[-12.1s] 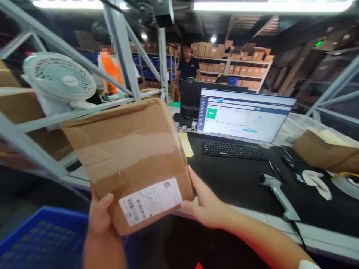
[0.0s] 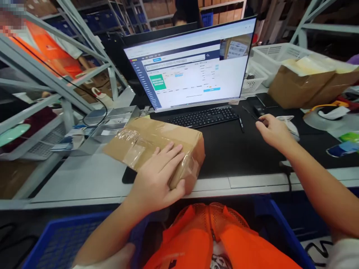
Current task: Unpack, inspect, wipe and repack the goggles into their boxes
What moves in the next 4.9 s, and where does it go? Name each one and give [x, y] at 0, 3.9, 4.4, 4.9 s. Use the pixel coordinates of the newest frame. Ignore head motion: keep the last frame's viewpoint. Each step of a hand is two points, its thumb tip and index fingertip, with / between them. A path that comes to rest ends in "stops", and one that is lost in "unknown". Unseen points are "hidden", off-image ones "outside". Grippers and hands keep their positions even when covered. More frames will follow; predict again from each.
taped cardboard box: [157, 152] [155, 166] [126, 172] [139, 158]
left hand: [181, 177]/[186, 155] [73, 154]/[104, 147] [72, 159]/[92, 146] [187, 155]/[175, 141]
right hand: [254, 125]/[254, 121] [187, 146]/[188, 142] unknown

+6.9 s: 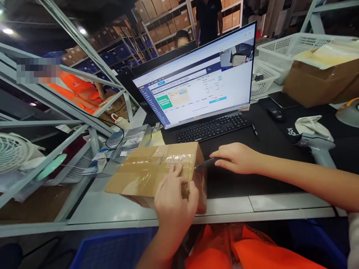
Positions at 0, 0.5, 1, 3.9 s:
taped cardboard box: [158, 177] [158, 178] [166, 183] [168, 195]
black utility knife: [206, 164] [221, 134] [202, 157] [189, 174]
left hand: [189, 182]/[188, 182] [191, 187]/[188, 188] [108, 180]/[116, 168] [149, 231]/[140, 227]
right hand: [216, 164]/[210, 160] [225, 133]/[223, 134] [205, 155]/[202, 159] [212, 184]/[192, 182]

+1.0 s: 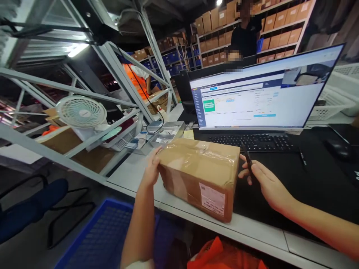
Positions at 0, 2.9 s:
taped cardboard box: [199, 177] [204, 188]
black utility knife: [249, 164] [232, 176]
left hand: [160, 156]/[162, 148] [181, 212]/[178, 205]
right hand: [252, 163]/[243, 167] [264, 192]/[240, 183]

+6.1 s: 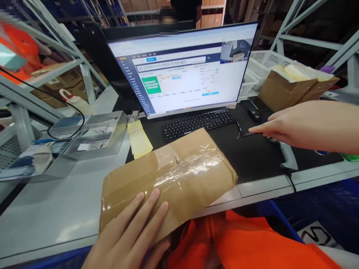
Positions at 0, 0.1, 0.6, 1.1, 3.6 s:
taped cardboard box: [168, 187] [168, 180] [166, 178] [162, 190] [168, 161]
black utility knife: hidden [250, 133] [246, 145] stops
left hand: [164, 239]/[169, 204] [165, 221]/[171, 191] [197, 146]/[196, 130] [193, 146]/[201, 127] unknown

